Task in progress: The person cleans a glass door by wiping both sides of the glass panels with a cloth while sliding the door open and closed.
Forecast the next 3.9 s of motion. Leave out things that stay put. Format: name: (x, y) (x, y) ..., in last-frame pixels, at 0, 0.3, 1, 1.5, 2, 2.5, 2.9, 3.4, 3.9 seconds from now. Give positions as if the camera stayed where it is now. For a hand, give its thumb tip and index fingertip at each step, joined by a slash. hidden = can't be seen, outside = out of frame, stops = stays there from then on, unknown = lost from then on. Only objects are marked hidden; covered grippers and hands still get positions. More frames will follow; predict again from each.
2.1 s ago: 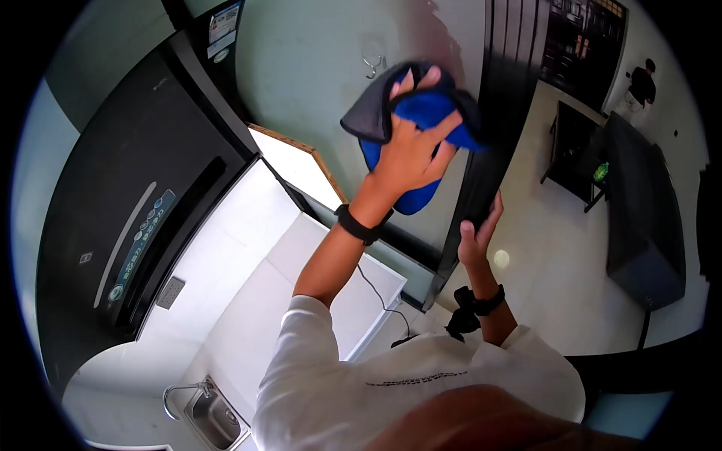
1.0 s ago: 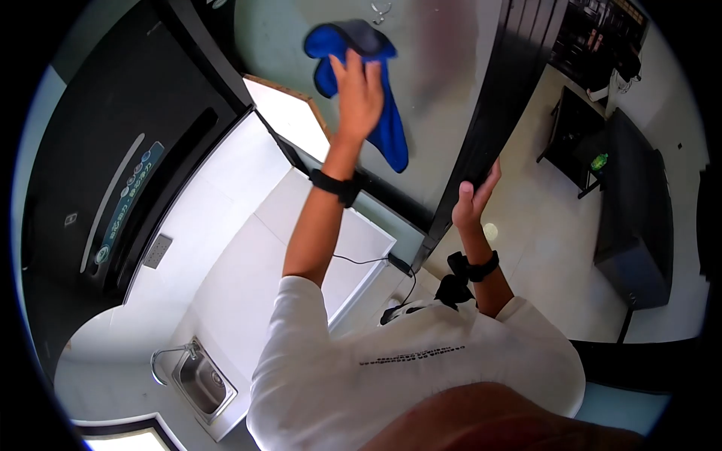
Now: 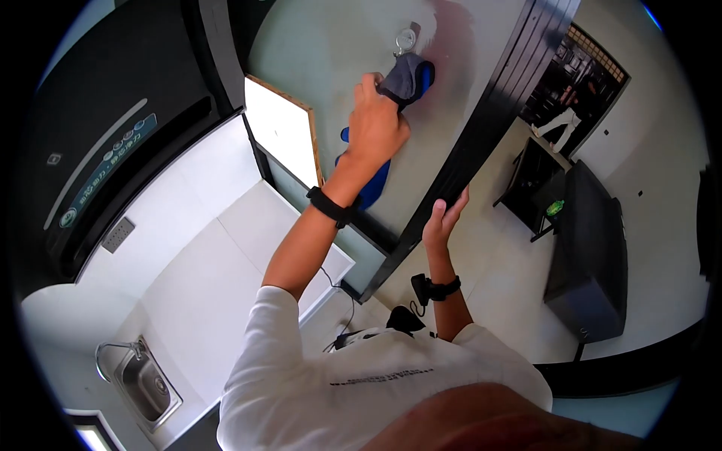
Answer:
blue and gray cleaning cloth: (389, 107) (398, 121) (377, 129) (354, 48) (377, 123) (374, 127) (380, 94) (352, 64) (365, 97)
left hand: (387, 110)/(395, 85) (405, 113)/(407, 97) (362, 102)/(367, 89) (375, 46)/(383, 33) (368, 92)/(381, 67) (358, 72)/(347, 61) (405, 109)/(403, 90) (364, 47)/(348, 36) (373, 59)/(365, 44)
right hand: (439, 197)/(465, 175) (437, 196)/(461, 174) (438, 198)/(461, 176) (443, 199)/(464, 176) (443, 199)/(466, 179) (437, 200)/(460, 178) (424, 212)/(445, 194) (418, 207)/(440, 195) (328, 177)/(356, 138)

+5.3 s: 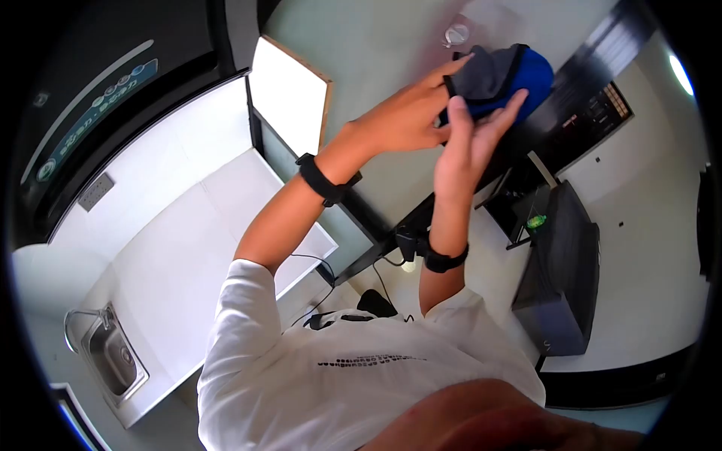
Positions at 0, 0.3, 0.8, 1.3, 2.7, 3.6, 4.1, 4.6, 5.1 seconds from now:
blue and gray cleaning cloth: (499, 85) (451, 125) (487, 109) (545, 68) (473, 194) (431, 206) (485, 189) (459, 189) (459, 193)
left hand: (455, 126)/(472, 79) (421, 157)/(458, 112) (475, 90)/(480, 84) (542, 68)/(558, 40) (468, 201)/(465, 148) (436, 212)/(415, 190) (489, 190)/(452, 141) (489, 177)/(439, 141) (405, 180)/(378, 165)
right hand: (445, 107)/(503, 93) (415, 185)/(455, 151) (489, 185)/(508, 177) (478, 170)/(511, 161) (502, 181)/(508, 166) (435, 202)/(443, 165) (478, 180)/(466, 136) (446, 203)/(430, 170) (478, 175)/(469, 131)

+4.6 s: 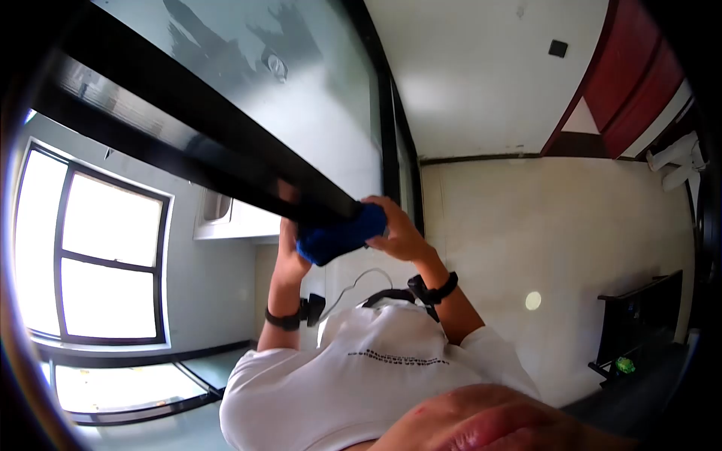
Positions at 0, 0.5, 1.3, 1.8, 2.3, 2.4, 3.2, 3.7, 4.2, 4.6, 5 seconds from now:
blue and gray cleaning cloth: (341, 232) (309, 230) (370, 250) (322, 225) (343, 237) (329, 238) (332, 237) (321, 225) (319, 251) (414, 253) (394, 126)
left hand: (319, 234)/(296, 176) (269, 193)/(256, 177) (334, 231)/(330, 206) (312, 213)/(300, 187) (319, 222)/(317, 193) (291, 215)/(285, 182) (321, 216)/(331, 201) (306, 228)/(309, 216) (289, 247)/(282, 247) (398, 259)/(390, 273) (407, 154)/(394, 147)
right hand: (365, 242)/(363, 202) (346, 230)/(358, 178) (389, 242)/(390, 218) (356, 247)/(378, 216) (365, 239)/(387, 221) (354, 236)/(380, 217) (350, 232)/(364, 225) (309, 230)/(332, 208) (327, 240)/(336, 224) (430, 228)/(399, 197) (381, 83)/(371, 68)

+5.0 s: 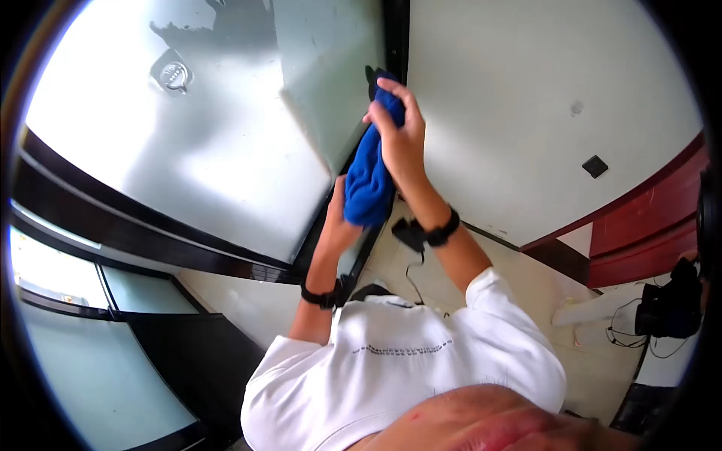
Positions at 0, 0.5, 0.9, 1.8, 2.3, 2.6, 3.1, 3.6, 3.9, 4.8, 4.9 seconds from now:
blue and gray cleaning cloth: (372, 158) (369, 78) (339, 97) (310, 4) (264, 27) (202, 58) outside outside (197, 67) (219, 72) (228, 71)
left hand: (373, 194)/(365, 177) (364, 93)/(362, 93) (329, 104)/(326, 99) (333, 25)/outside (289, 51)/(224, 29) (224, 97)/(149, 80) (185, 10)/outside outside (227, 74)/(164, 40) (231, 99)/(175, 64) (232, 100)/(181, 60)
right hand: (380, 104)/(381, 82) (360, 20)/(367, 14) (326, 73)/(319, 53) outside outside outside unknown

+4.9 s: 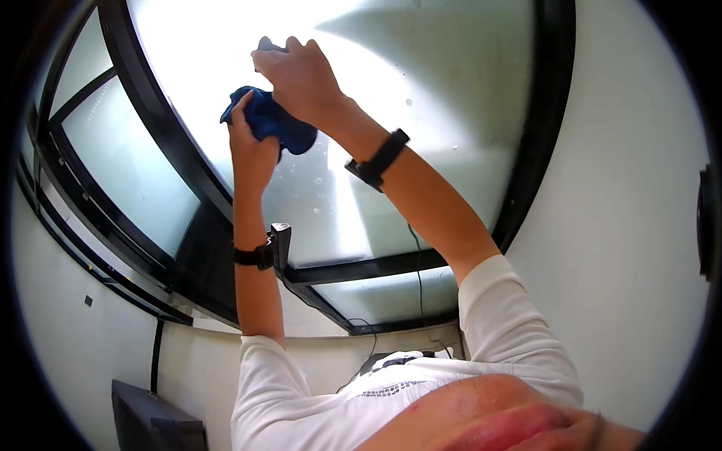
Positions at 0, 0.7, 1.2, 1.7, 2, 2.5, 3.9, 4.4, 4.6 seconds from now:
blue and gray cleaning cloth: (273, 113) (285, 211) (236, 228) (247, 231) (242, 223) (250, 236) (246, 205) (266, 220) (276, 230)
left hand: (272, 132)/(252, 89) (273, 236)/(271, 215) (222, 224)/(241, 225) (240, 229)/(247, 223) (240, 222)/(235, 210) (247, 230)/(248, 217) (254, 202)/(255, 205) (279, 206)/(276, 217) (285, 214)/(281, 228)
right hand: (284, 72)/(274, 65) (320, 137)/(329, 144) (238, 222)/(243, 219) (246, 236)/(256, 232) (246, 231)/(248, 233) (268, 240)/(260, 255) (229, 205)/(218, 214) (261, 225)/(244, 238) (278, 240)/(263, 239)

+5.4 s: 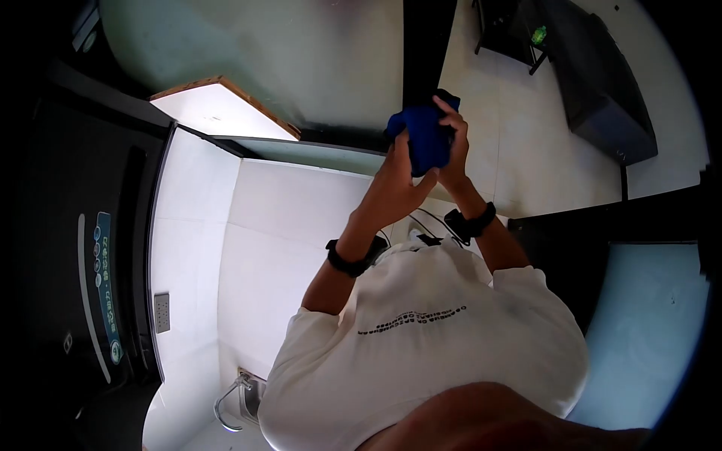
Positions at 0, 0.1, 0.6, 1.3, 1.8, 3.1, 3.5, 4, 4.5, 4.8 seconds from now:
blue and gray cleaning cloth: (425, 133) (436, 125) (415, 112) (439, 150) (599, 269) outside outside outside (586, 433) (618, 413)
black-framed frosted glass door with handle: (637, 327) (637, 327) (637, 327) (637, 327) (637, 327) (634, 390) outside (580, 424) (584, 299) (545, 252)
left hand: (433, 162)/(411, 118) (431, 165)/(410, 114) (379, 153)/(370, 110) (433, 159)/(446, 133) (598, 272)/(603, 247) (538, 424)/(540, 416) outside/(515, 447) outside/(483, 430) (457, 420)/(453, 405) (453, 411)/(449, 400)
right hand: (412, 137)/(446, 110) (433, 115)/(474, 97) (424, 100)/(435, 82) (444, 157)/(448, 143) (620, 281)/(633, 283) outside outside (528, 447)/(526, 434) (621, 416)/(619, 437) unknown

